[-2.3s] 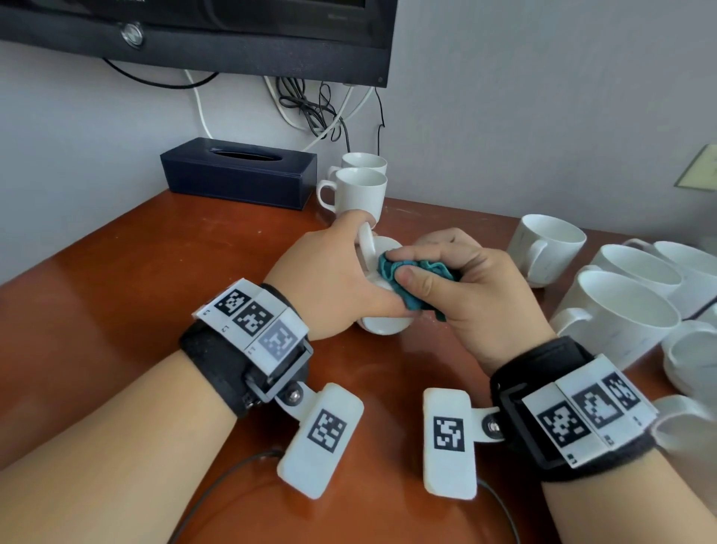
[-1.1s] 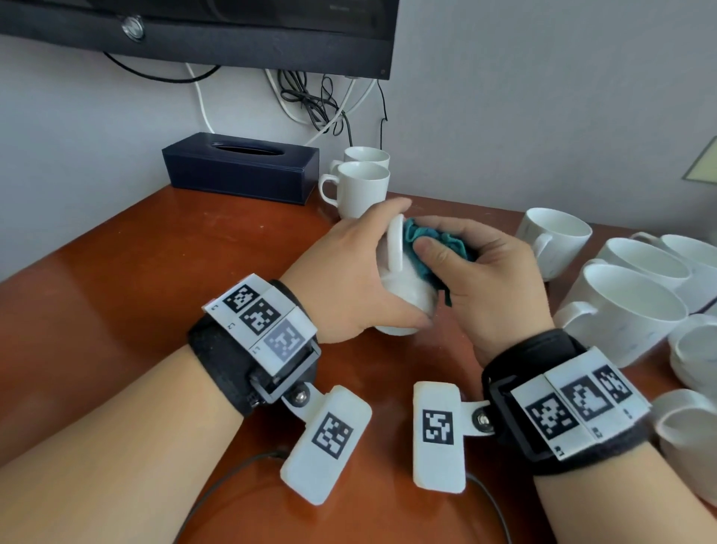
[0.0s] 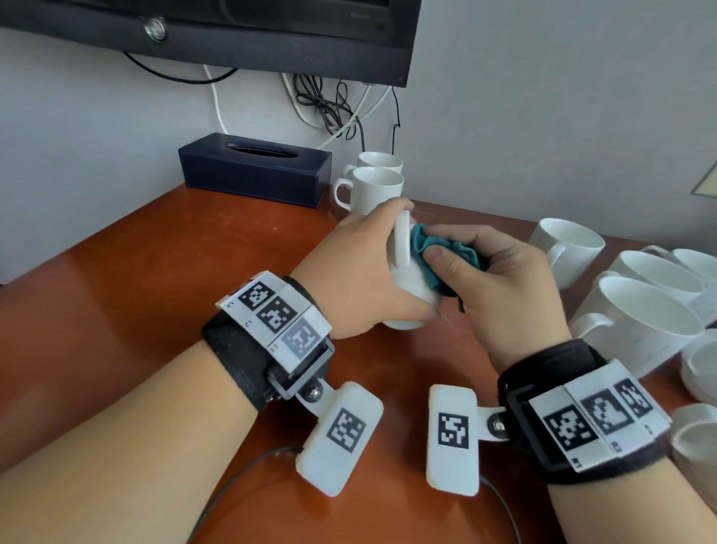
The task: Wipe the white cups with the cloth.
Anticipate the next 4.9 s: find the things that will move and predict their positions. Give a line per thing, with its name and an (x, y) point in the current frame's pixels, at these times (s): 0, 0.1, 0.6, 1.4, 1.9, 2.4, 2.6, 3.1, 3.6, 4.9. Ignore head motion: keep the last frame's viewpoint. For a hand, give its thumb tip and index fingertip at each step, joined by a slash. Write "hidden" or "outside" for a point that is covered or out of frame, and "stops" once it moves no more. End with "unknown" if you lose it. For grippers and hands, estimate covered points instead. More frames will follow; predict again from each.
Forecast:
white ceramic cup: (410, 275) (397, 268) (416, 270) (422, 265) (424, 264) (398, 259) (415, 265) (402, 259) (418, 256) (412, 246)
teal cloth: (444, 256) (431, 265) (466, 255) (476, 254) (478, 257) (450, 265) (468, 261) (454, 261) (480, 254) (476, 252)
left hand: (440, 316)/(415, 211) (434, 303)/(402, 206) (444, 305)/(411, 211) (444, 279)/(410, 213) (440, 274)/(406, 214) (433, 258)/(393, 225) (438, 266)/(404, 221) (429, 244)/(395, 229) (429, 234)/(412, 225) (410, 211)/(407, 218)
right hand: (431, 252)/(427, 234) (423, 262)/(420, 245) (459, 244)/(453, 232) (468, 241)/(463, 227) (470, 238)/(466, 224) (444, 251)/(438, 236) (462, 242)/(457, 228) (452, 248)/(447, 231) (472, 238)/(470, 220) (470, 238)/(466, 223)

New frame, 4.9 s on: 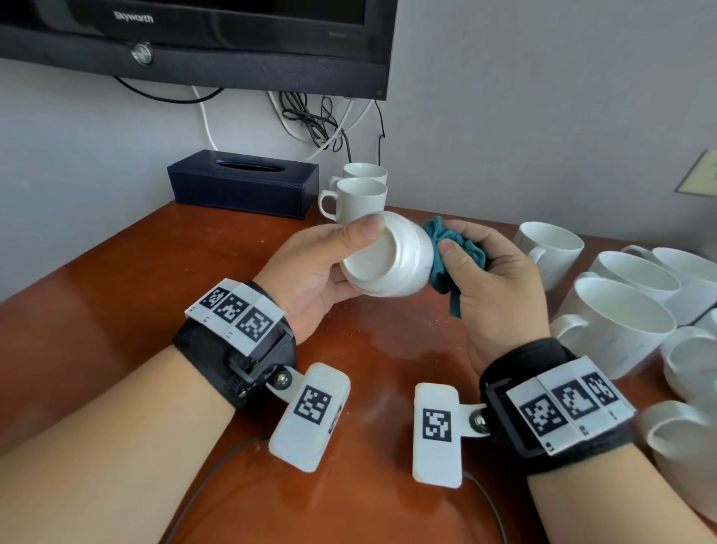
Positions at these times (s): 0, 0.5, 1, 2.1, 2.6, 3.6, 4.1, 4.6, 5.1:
white ceramic cup: (388, 255) (380, 248) (387, 254) (396, 255) (395, 261) (379, 258) (383, 243) (396, 242) (394, 240)
teal cloth: (453, 258) (439, 261) (446, 260) (458, 265) (449, 261) (436, 266) (448, 258) (462, 265) (459, 264)
left hand: (380, 221)/(385, 227) (381, 215)/(374, 220) (384, 234)/(392, 235) (389, 260)/(392, 235) (404, 262)/(387, 243) (402, 253)/(385, 257) (391, 237)/(384, 240) (373, 218)/(393, 221) (372, 214)/(388, 218)
right hand: (446, 244)/(442, 230) (431, 248)/(430, 229) (435, 243)/(430, 226) (454, 239)/(446, 230) (440, 240)/(434, 227) (421, 253)/(422, 238) (438, 241)/(438, 229) (453, 240)/(448, 239) (455, 240)/(453, 241)

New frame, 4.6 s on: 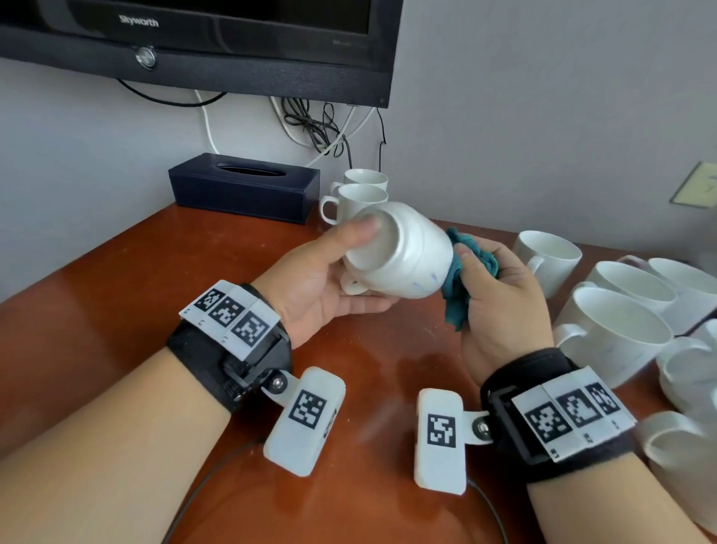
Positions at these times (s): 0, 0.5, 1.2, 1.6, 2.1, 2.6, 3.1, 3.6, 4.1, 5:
white ceramic cup: (399, 250) (397, 248) (379, 257) (393, 248) (383, 239) (371, 241) (391, 249) (381, 249) (390, 248) (370, 239)
teal cloth: (464, 274) (461, 272) (431, 273) (451, 270) (437, 269) (417, 264) (443, 267) (426, 265) (442, 262) (420, 256)
left hand: (377, 226)/(395, 229) (376, 222)/(390, 225) (387, 240)/(388, 259) (385, 229)/(392, 234) (370, 222)/(382, 229) (376, 238)/(382, 247) (397, 251)/(395, 251) (390, 247)/(390, 257) (386, 240)/(394, 245) (387, 249)/(388, 256)
right hand: (455, 249)/(450, 248) (457, 248)/(455, 249) (429, 256)/(423, 255) (450, 248)/(447, 251) (458, 271)/(434, 245) (422, 272)/(422, 246) (449, 264)/(443, 246) (429, 266)/(429, 246) (445, 259)/(444, 247) (423, 259)/(425, 241)

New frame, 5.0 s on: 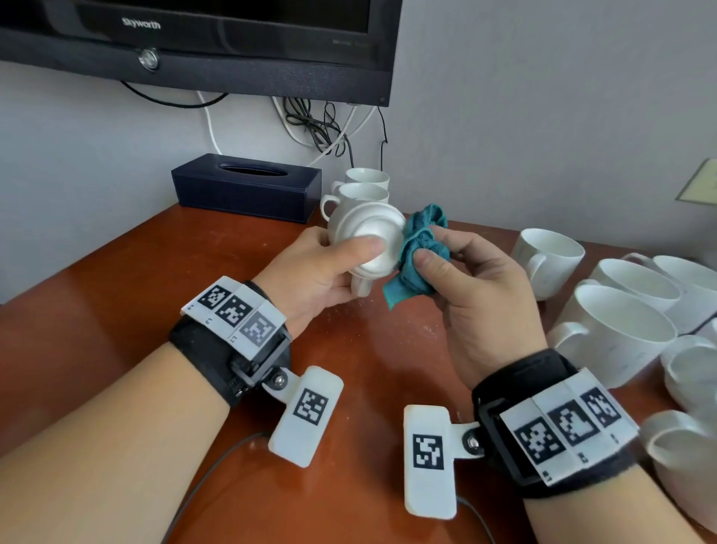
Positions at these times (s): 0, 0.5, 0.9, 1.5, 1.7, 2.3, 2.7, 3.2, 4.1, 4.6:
white ceramic cup: (369, 238) (398, 265) (366, 237) (393, 261) (387, 261) (393, 264) (371, 241) (391, 277) (403, 276) (372, 236)
teal cloth: (418, 255) (455, 257) (419, 261) (444, 263) (439, 262) (449, 258) (419, 263) (440, 259) (456, 274) (428, 291)
left hand: (385, 247)/(387, 255) (399, 276)/(421, 254) (393, 258)/(379, 247) (399, 287)/(389, 228) (388, 280)/(388, 228) (396, 265)/(406, 238) (381, 241)/(372, 223) (390, 294)/(385, 246) (410, 320)/(390, 233) (390, 266)/(348, 206)
right hand: (421, 257)/(424, 239) (459, 250)/(454, 240) (424, 260)/(422, 249) (446, 257)/(441, 250) (441, 256)/(436, 249) (449, 250)/(446, 241) (421, 260)/(423, 246) (435, 251)/(437, 241) (457, 255)/(449, 256) (431, 263)/(418, 265)

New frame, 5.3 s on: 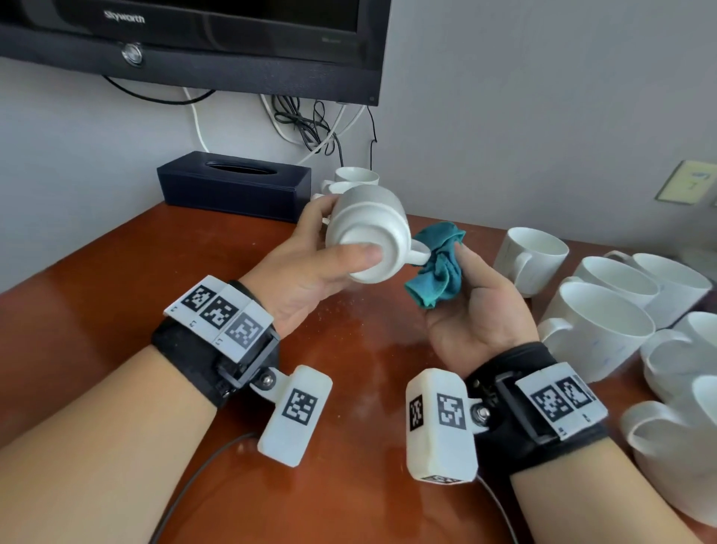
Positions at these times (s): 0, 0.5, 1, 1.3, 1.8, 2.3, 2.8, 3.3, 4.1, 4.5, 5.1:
white ceramic cup: (369, 233) (375, 258) (375, 260) (345, 236) (390, 279) (345, 233) (340, 217) (341, 216) (362, 229) (355, 230) (355, 231)
teal cloth: (437, 266) (433, 262) (418, 270) (396, 273) (430, 273) (390, 267) (384, 254) (385, 258) (395, 275) (392, 277) (393, 288)
left hand: (378, 263)/(362, 203) (390, 300)/(369, 215) (393, 302)/(362, 215) (376, 268)/(327, 201) (407, 326)/(388, 228) (376, 264)/(327, 207) (375, 237)/(309, 203) (365, 250)/(317, 205) (379, 271)/(343, 205) (375, 276)/(337, 204) (374, 281)/(337, 205)
right hand: (449, 245)/(429, 236) (440, 266)/(434, 247) (420, 260)/(409, 228) (403, 264)/(390, 232) (453, 214)/(413, 225) (394, 262)/(392, 216) (397, 228)/(367, 225) (412, 232)/(387, 222) (468, 219)/(390, 221) (463, 220)/(389, 228) (451, 226)/(393, 243)

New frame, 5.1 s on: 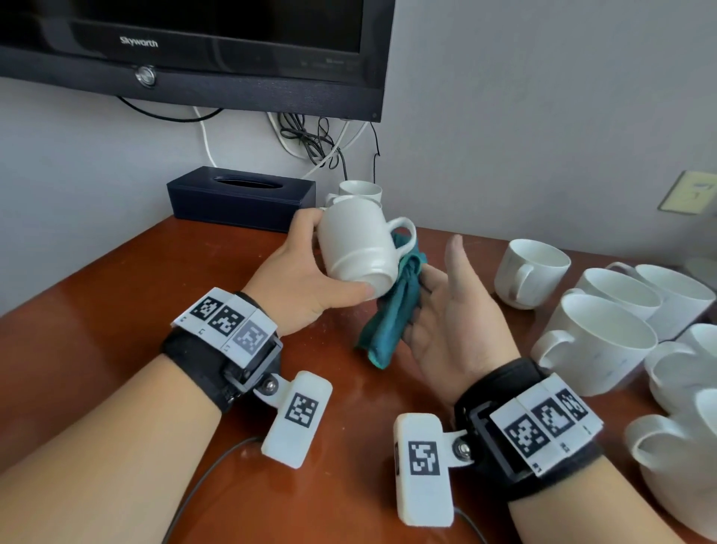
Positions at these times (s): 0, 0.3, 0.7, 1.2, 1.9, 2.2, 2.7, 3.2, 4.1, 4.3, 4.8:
white ceramic cup: (358, 246) (371, 251) (371, 252) (367, 254) (382, 250) (405, 257) (402, 264) (399, 275) (389, 280) (386, 279) (377, 278)
teal cloth: (395, 301) (427, 320) (426, 323) (420, 328) (418, 325) (428, 319) (424, 325) (419, 331) (430, 335) (428, 335) (423, 340)
left hand: (377, 294)/(341, 220) (384, 301)/(352, 214) (378, 298)/(358, 212) (363, 267)/(369, 235) (355, 246)/(379, 236) (358, 258)/(360, 236) (375, 270)/(384, 265) (389, 273)/(392, 289) (368, 283)/(361, 291) (366, 274)/(359, 289) (370, 299)/(366, 239)
right hand: (452, 240)/(396, 256) (443, 253)/(416, 275) (429, 271)/(435, 266) (424, 276)/(457, 249) (430, 255)/(417, 273) (438, 253)/(433, 268) (423, 260)/(425, 272) (411, 268)/(416, 276) (413, 291)/(408, 291) (411, 291)/(402, 280) (404, 299)/(400, 275)

